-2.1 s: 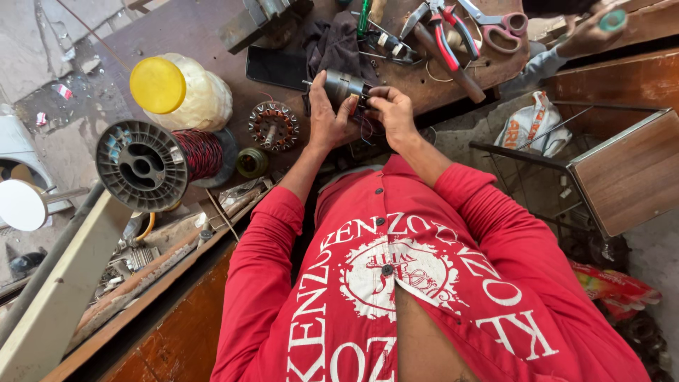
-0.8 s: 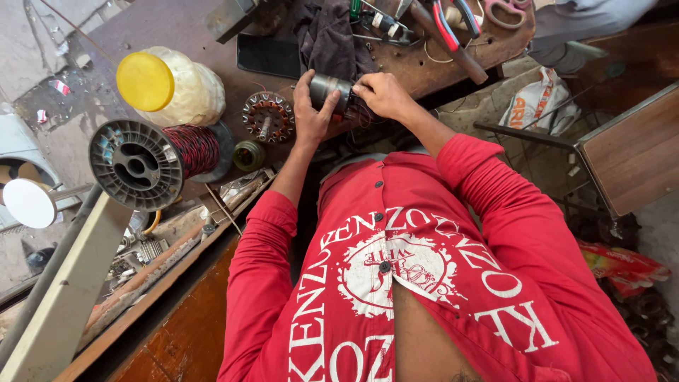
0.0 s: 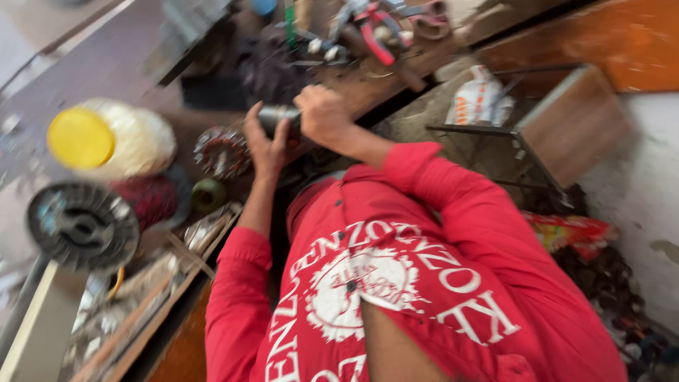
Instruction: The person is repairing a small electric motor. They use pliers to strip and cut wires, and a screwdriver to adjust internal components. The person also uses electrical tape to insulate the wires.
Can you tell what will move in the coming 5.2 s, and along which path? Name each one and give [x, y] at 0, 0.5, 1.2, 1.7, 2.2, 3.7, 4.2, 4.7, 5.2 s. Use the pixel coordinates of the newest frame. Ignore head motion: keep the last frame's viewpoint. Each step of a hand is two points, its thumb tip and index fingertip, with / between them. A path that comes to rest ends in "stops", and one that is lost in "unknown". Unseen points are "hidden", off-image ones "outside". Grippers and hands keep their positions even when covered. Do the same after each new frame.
green plastic water bottle: outside outside outside outside outside outside [387, 82] [359, 180] [335, 214]
left hand: [286, 121]/[259, 103] [284, 116]/[258, 100] [285, 112]/[258, 97] [284, 111]/[257, 95] [297, 117]/[255, 99] [309, 135]/[251, 114] [304, 175]/[280, 140] [325, 230]/[334, 177] [345, 219]/[340, 204]
right hand: [303, 117]/[305, 114] [305, 108]/[305, 110] [296, 100]/[304, 103] [296, 104]/[299, 103] [297, 109]/[297, 106] outside [371, 101]/[410, 50] [366, 184]/[354, 148] [360, 156]/[342, 126]

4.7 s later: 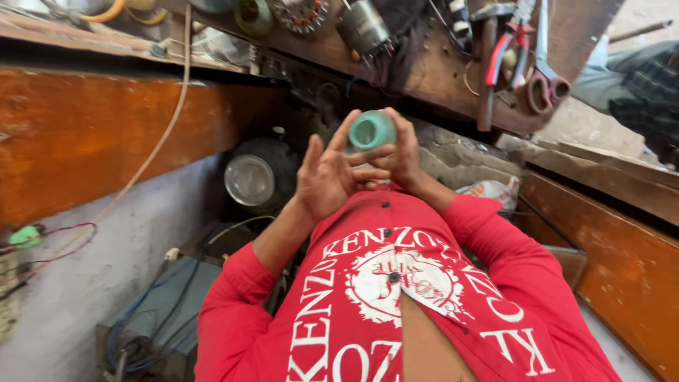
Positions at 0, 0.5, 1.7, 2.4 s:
green plastic water bottle: [372, 132] [325, 139] hidden hidden
left hand: [308, 132]/[358, 109] [324, 157]/[332, 145] [303, 133]/[299, 134] [295, 134]/[290, 135]
right hand: [368, 150]/[392, 113] [386, 129]/[402, 90] [418, 101]/[431, 75] [415, 100]/[427, 74]

